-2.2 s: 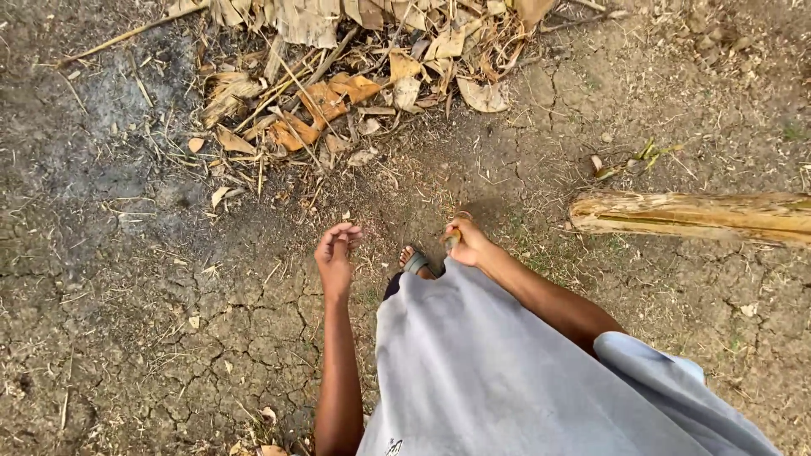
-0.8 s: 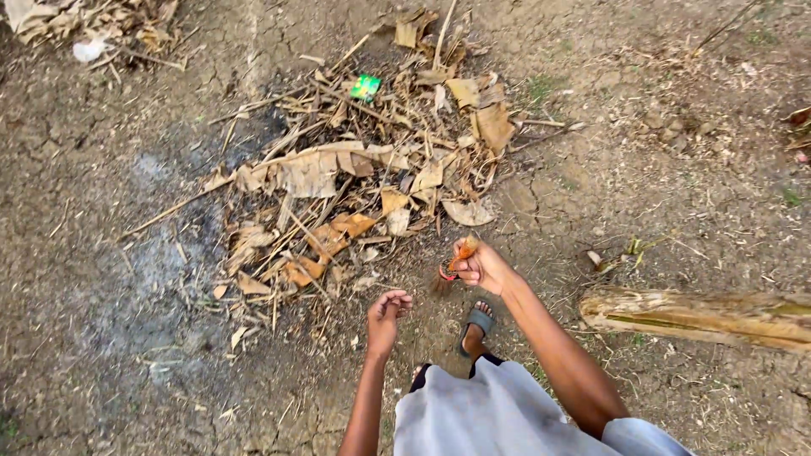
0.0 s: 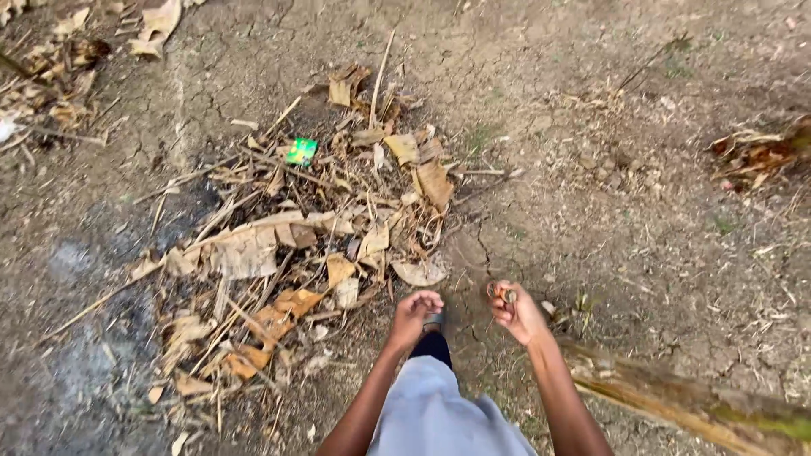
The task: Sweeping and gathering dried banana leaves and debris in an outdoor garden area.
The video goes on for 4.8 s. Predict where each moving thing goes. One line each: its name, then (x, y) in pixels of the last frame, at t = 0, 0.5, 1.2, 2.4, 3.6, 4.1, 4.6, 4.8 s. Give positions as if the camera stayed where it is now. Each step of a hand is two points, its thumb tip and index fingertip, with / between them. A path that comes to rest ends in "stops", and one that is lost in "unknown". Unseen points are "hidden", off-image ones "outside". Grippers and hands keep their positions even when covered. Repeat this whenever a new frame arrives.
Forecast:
stick broom with orange handle: (499, 294) (514, 188) (582, 88) outside outside outside outside outside
left hand: (428, 296)/(437, 297) (458, 166)/(471, 162) (562, 69)/(572, 65) outside outside outside outside outside
right hand: (506, 282)/(502, 291) (551, 174)/(542, 183) (609, 77)/(602, 82) outside outside outside outside outside

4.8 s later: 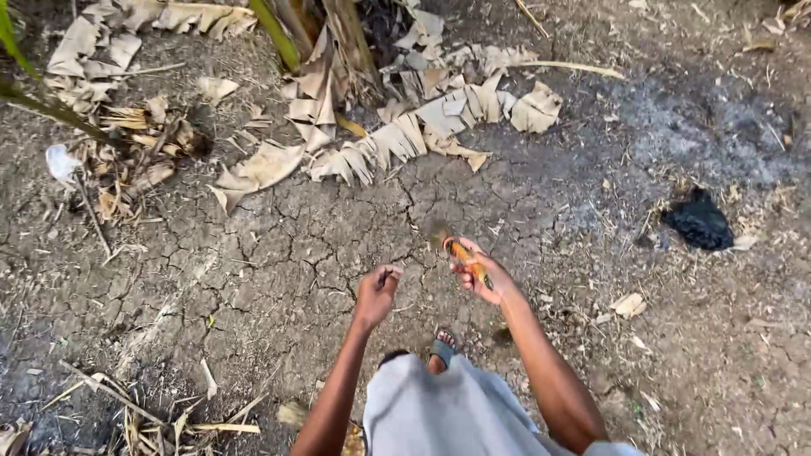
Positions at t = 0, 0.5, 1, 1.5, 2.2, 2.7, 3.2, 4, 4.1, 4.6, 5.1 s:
stick broom with orange handle: (459, 251) (478, 199) (478, 84) (506, 75) (531, 25) (513, 65) (500, 12) (471, 78) (472, 86) (428, 113) (435, 91)
long fringed dried banana leaf: (418, 127) (418, 127) (418, 127) (418, 127) (418, 127) outside outside (432, 48) (427, 58) (404, 96) (384, 126)
left hand: (393, 273)/(401, 272) (411, 188)/(418, 187) (441, 63)/(448, 65) (427, 36)/(433, 37) (476, 7)/(479, 8) (473, 16)/(474, 17) (461, 21)/(464, 21) (453, 36)/(453, 37) (456, 31)/(456, 32) (439, 74)/(438, 75) (423, 106)/(423, 105)
right hand: (468, 258)/(459, 239) (497, 219)/(489, 218) (499, 119)/(488, 115) (517, 106)/(518, 111) (558, 23)/(558, 25) (567, 45)/(560, 46) (543, 4)/(540, 9) (517, 51)/(516, 53) (511, 61)/(509, 64) (478, 86)/(474, 89) (459, 64)/(459, 62)

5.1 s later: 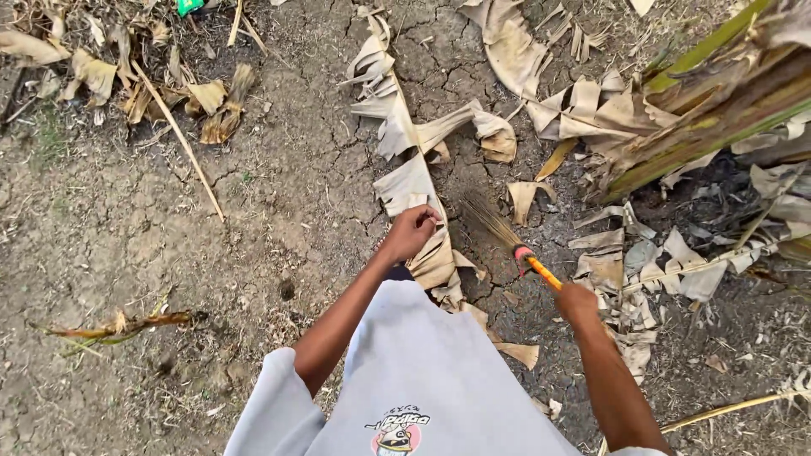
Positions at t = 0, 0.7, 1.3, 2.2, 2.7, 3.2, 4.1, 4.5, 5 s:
stick broom with orange handle: (526, 257) (320, 171) (314, 97) (265, 111) (169, 19) (178, 25) outside outside outside
long fringed dried banana leaf: (408, 165) (183, 107) (166, 86) (166, 86) (108, 41) outside outside outside outside
left hand: (433, 221)/(439, 222) (302, 196)/(309, 193) (261, 168)/(269, 165) (201, 124)/(203, 118) (110, 128)/(114, 123) (70, 70)/(78, 67) outside outside outside
right hand: (555, 295)/(562, 296) (370, 208)/(376, 216) (349, 133)/(352, 139) (309, 89)/(315, 95) (200, 33)/(200, 38) (211, 14)/(212, 25) outside outside outside

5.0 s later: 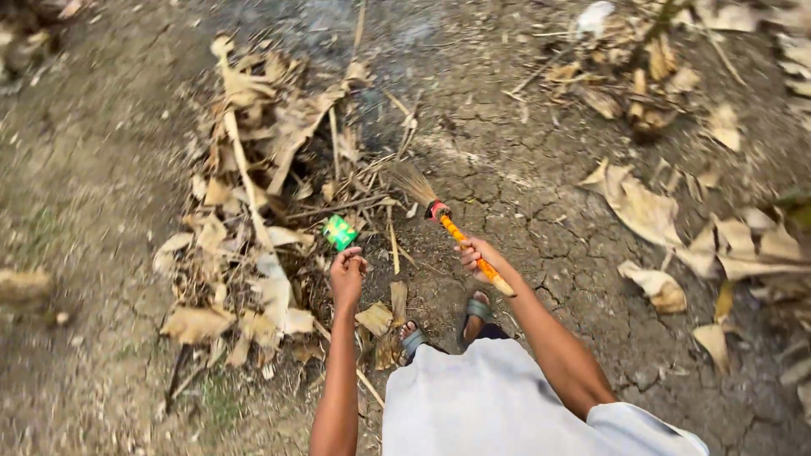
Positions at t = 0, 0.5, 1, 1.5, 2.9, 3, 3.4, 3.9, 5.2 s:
stick broom with orange handle: (444, 218) (589, 279) (743, 418) outside outside outside outside outside outside
left hand: (357, 254)/(360, 249) (475, 269)/(481, 265) (680, 330)/(682, 333) (763, 376)/(765, 381) outside outside outside outside outside
right hand: (463, 240)/(458, 246) (595, 301)/(583, 304) (736, 430)/(726, 433) outside outside outside outside outside outside

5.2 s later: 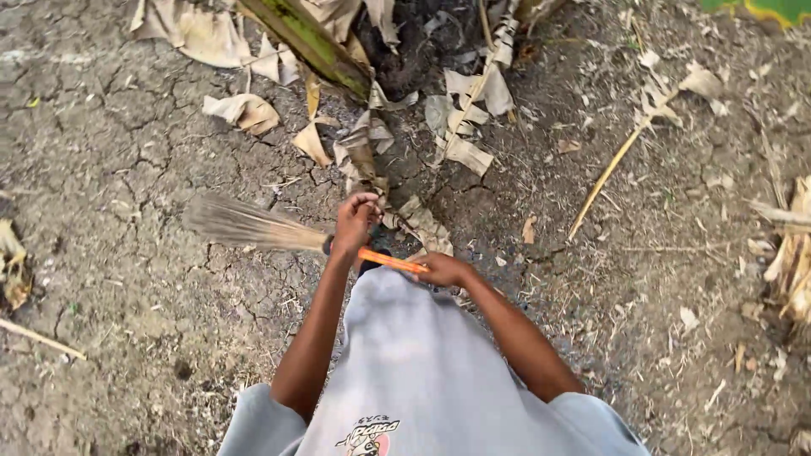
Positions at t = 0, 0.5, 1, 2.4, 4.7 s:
stick broom with orange handle: (340, 247) (438, 199) (419, 214) (378, 189) (506, 242)
crumpled dried banana leaves with long stalk: (405, 215) (396, 212) (383, 205) (240, 111) outside
left hand: (371, 202)/(376, 197) (304, 225)/(309, 219) (272, 210)/(279, 203) (301, 170)/(302, 167) outside
right hand: (416, 279)/(411, 271) (501, 236)/(503, 230) (464, 240)/(468, 238) (435, 264)/(431, 257) (514, 317)/(513, 318)

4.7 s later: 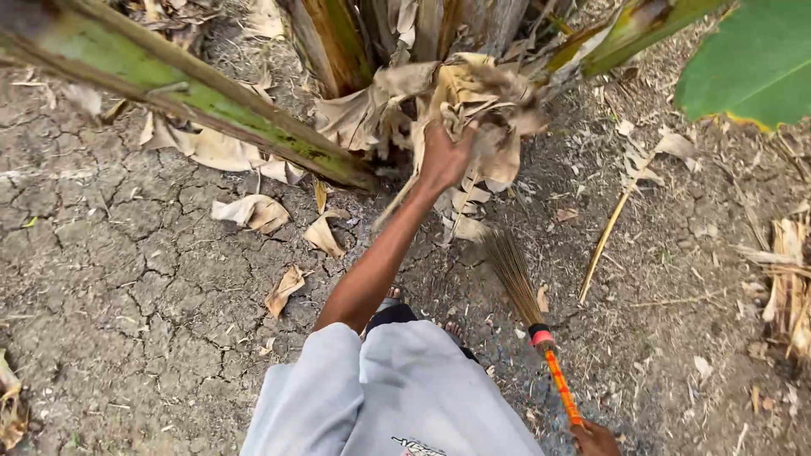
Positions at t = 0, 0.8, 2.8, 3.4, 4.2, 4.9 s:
stick broom with orange handle: (542, 339) (558, 311) (276, 234) (318, 228) hidden hidden
crumpled dried banana leaves with long stalk: (463, 108) (224, 374) outside outside outside outside
left hand: (472, 129)/(457, 136) outside outside outside outside outside
right hand: (569, 426)/(566, 425) (565, 311)/(555, 300) (253, 164)/(266, 172) (277, 239)/(283, 247) outside outside

